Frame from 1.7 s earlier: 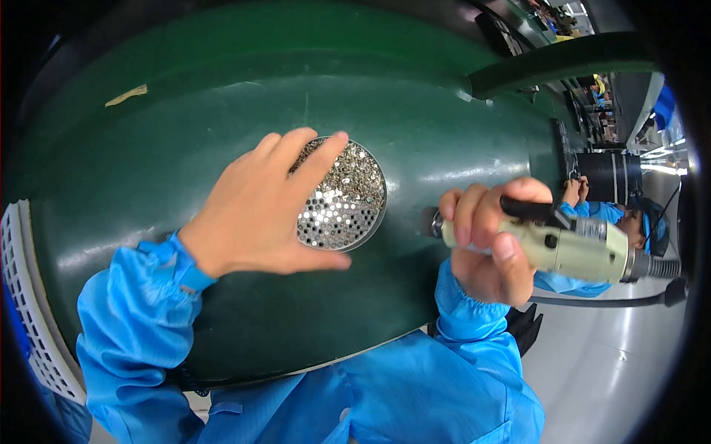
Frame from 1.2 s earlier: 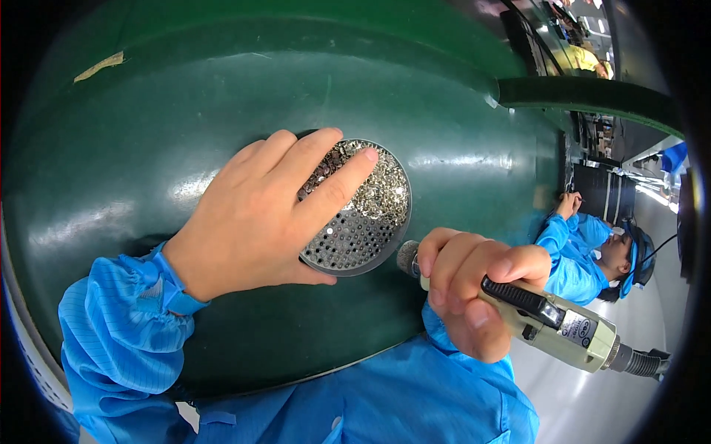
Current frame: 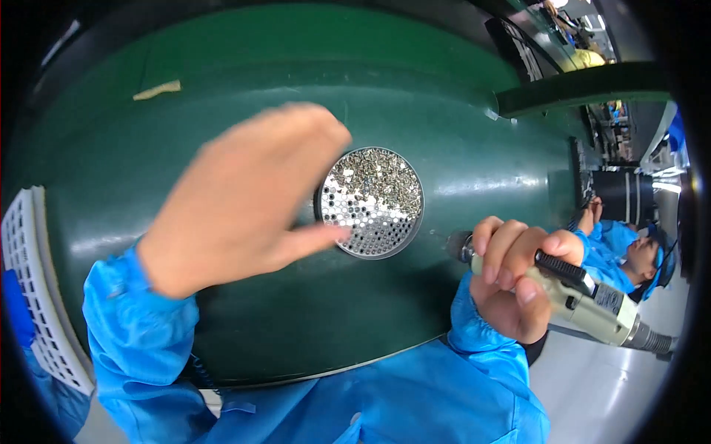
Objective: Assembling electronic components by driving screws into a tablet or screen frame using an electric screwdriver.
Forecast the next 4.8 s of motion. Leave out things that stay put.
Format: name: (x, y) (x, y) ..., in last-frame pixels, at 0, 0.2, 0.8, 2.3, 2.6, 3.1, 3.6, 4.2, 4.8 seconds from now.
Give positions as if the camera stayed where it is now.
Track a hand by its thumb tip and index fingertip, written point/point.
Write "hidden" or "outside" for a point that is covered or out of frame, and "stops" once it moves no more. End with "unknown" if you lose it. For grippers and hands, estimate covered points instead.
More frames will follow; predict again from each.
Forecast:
cream electric screwdriver: (567, 294) (573, 293) (569, 281) (595, 251) (573, 262) (567, 247) (569, 240) (575, 249) (573, 241)
right hand: (527, 297)/(560, 235) (537, 288)/(566, 230) (521, 280)/(542, 232) (563, 249)/(577, 210) (545, 248)/(563, 202) (529, 230)/(552, 200) (534, 224)/(553, 189) (538, 236)/(555, 200) (531, 221)/(554, 193)

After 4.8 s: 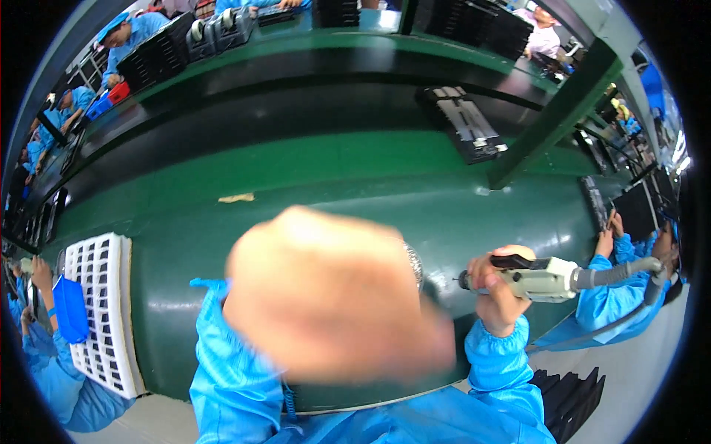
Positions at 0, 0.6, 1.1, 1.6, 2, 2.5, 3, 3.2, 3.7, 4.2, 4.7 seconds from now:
cream electric screwdriver: (531, 279) (473, 251) (487, 259) (529, 267) (527, 274) (524, 275) (514, 276) (510, 283) (462, 309) (432, 314) (428, 316)
black and silver tablet frame: (463, 122) (461, 100) (442, 124) (284, 280) (295, 302) (311, 263) stops
left hand: (376, 343)/(402, 326) (446, 164)/(444, 134) (397, 153)/(416, 128) (264, 340)/(275, 312) (307, 387)/(315, 353) (329, 339)/(342, 308) (361, 339)/(366, 327) (359, 344)/(364, 332) (366, 345)/(365, 332) (368, 332)/(369, 319) (371, 336)/(368, 323)
right hand: (488, 274)/(504, 248) (451, 263)/(458, 240) (462, 266)/(472, 247) (487, 269)/(497, 244) (488, 274)/(495, 244) (488, 276)/(496, 242) (477, 279)/(489, 244) (472, 288)/(485, 250) (433, 317)/(447, 278) (408, 331)/(414, 290) (404, 335)/(413, 293)

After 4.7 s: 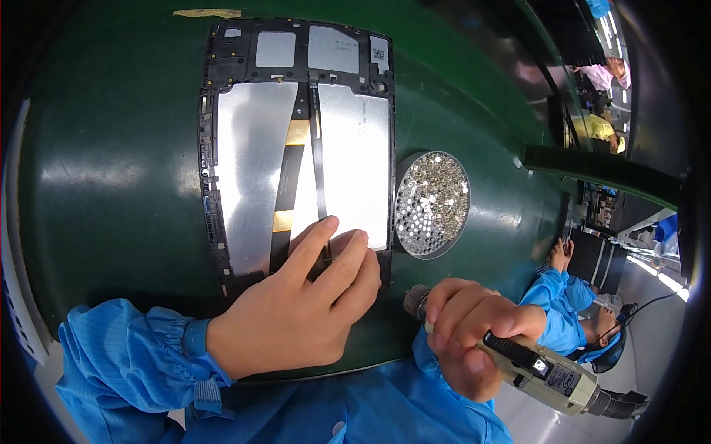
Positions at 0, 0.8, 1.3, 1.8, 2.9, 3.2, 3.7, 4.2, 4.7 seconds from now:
cream electric screwdriver: (527, 366) (540, 359) (560, 312) (554, 302) (504, 414) (548, 379) (549, 399) (549, 390) (525, 366)
black and silver tablet frame: (298, 155) (294, 155) (281, 155) (281, 152) (290, 157) (298, 157) (295, 173) (294, 170) (291, 161)
left hand: (357, 301)/(355, 281) (349, 304)/(358, 285) (327, 306)/(348, 295) (327, 306)/(350, 296) (319, 314)/(326, 305) (336, 307)/(338, 298) (385, 342)/(401, 313) (364, 333)/(368, 324) (340, 325)/(342, 319)
right hand: (462, 363)/(510, 320) (486, 357)/(531, 319) (516, 295)/(548, 259) (508, 284)/(535, 249) (437, 408)/(495, 376) (545, 415)/(582, 319) (568, 405)/(570, 383) (573, 396)/(567, 371) (515, 410)/(520, 310)

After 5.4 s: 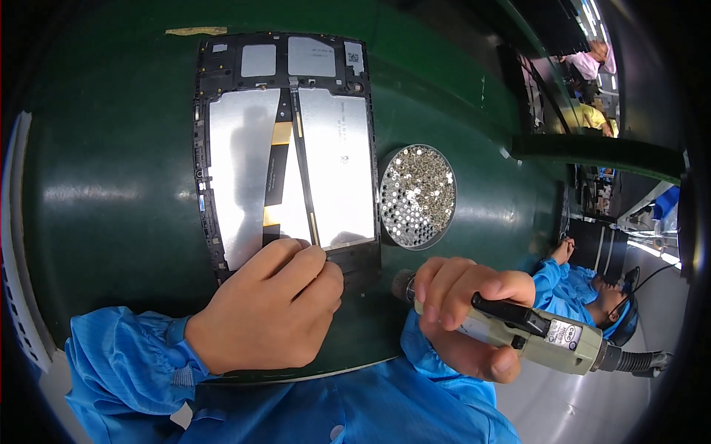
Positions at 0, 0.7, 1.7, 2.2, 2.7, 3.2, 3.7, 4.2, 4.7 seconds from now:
cream electric screwdriver: (517, 329) (513, 327) (518, 318) (513, 339) (510, 346) stops
black and silver tablet frame: (288, 159) (289, 159) (301, 158) (281, 158) (274, 160) (276, 162) (272, 162) (269, 161) (276, 159)
left hand: (329, 299)/(333, 283) (331, 298)/(333, 283) (353, 293)/(351, 279) (334, 304)/(336, 285) (326, 298)/(330, 285) (314, 307)/(321, 297) (310, 298)/(315, 291) (317, 306)/(330, 289) (330, 302)/(333, 285)
right hand: (507, 374)/(497, 284) (494, 371)/(492, 279) (501, 360)/(502, 268) (492, 383)/(496, 284) (488, 389)/(491, 291) (487, 393)/(498, 295) (529, 408)/(499, 300) (491, 363)/(487, 302) (500, 385)/(493, 302)

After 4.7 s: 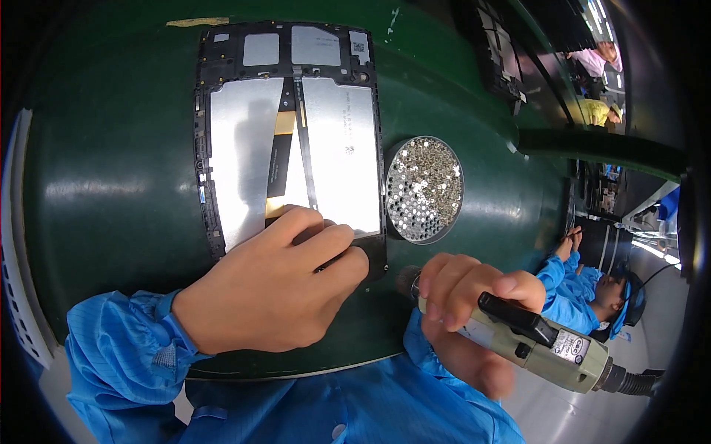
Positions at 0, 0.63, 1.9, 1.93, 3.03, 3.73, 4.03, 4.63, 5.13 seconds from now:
cream electric screwdriver: (522, 337) (527, 352) (541, 388) (541, 389) (538, 420) (543, 409) (542, 406) (505, 369) (489, 371)
black and silver tablet frame: (289, 150) (288, 150) (306, 160) (307, 160) (292, 163) (297, 160) (295, 161) (287, 155) (287, 152)
left hand: (341, 292)/(345, 275) (343, 289)/(341, 275) (359, 319)/(375, 301) (360, 318)/(374, 302) (359, 324)/(362, 312) (358, 323)/(364, 309) (360, 323)/(363, 308) (319, 297)/(333, 283) (323, 294)/(334, 280)
right hand: (511, 372)/(504, 288) (479, 354)/(514, 305) (499, 400)/(536, 364) (500, 402)/(537, 366) (489, 428)/(534, 397) (495, 423)/(538, 388) (497, 421)/(543, 382) (446, 363)/(480, 313) (413, 360)/(451, 315)

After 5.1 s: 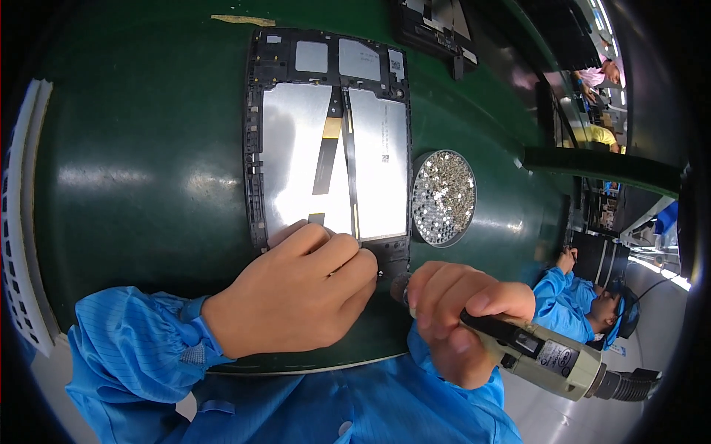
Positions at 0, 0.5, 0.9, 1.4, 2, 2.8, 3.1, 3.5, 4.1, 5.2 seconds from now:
cream electric screwdriver: (517, 346) (544, 345) (591, 270) (584, 284) (582, 274) (581, 257) (573, 237) stops
black and silver tablet frame: (329, 153) (330, 154) (346, 158) (384, 177) (377, 164) (333, 2) stops
left hand: (349, 291)/(360, 278) (349, 287)/(359, 269) (339, 291)/(355, 277) (336, 282)/(363, 268) (333, 280)/(352, 269) (360, 297)/(383, 288) (394, 355)/(409, 345) (399, 339)/(429, 329) (403, 337)/(443, 322) (397, 362)/(428, 340)
right hand: (448, 344)/(482, 301) (480, 338)/(510, 290) (563, 252)/(577, 226) (547, 260)/(563, 235) (544, 253)/(559, 229) (542, 229)/(551, 205) (447, 355)/(458, 353) (418, 342)/(422, 334) (442, 349)/(441, 342) (397, 334)/(388, 327)

